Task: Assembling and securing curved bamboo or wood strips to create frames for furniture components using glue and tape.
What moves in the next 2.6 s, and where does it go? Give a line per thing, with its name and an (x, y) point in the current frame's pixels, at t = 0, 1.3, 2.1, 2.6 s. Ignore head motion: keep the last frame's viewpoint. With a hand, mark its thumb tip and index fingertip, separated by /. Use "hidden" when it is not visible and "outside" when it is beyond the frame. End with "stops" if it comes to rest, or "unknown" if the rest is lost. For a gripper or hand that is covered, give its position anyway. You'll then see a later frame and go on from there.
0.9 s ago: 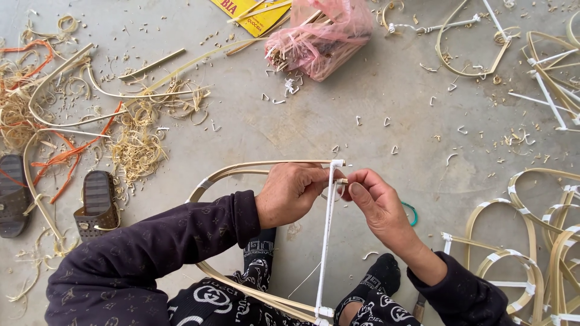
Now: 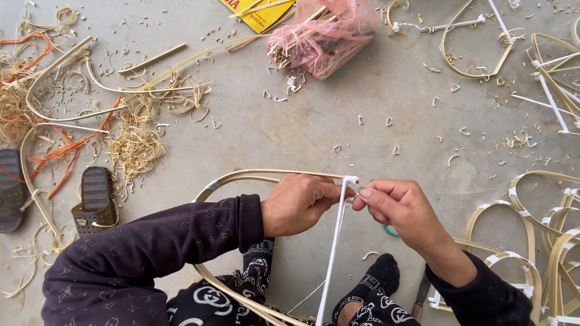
curved bamboo frame with white crossbars: (281, 243) (287, 230) (290, 227) (293, 231)
left hand: (334, 201)/(353, 197) (348, 181)/(363, 176) (351, 182)/(365, 177) (355, 189)/(373, 183)
right hand: (367, 193)/(359, 208) (358, 193)/(352, 185) (364, 197)/(368, 187) (369, 200)/(369, 190)

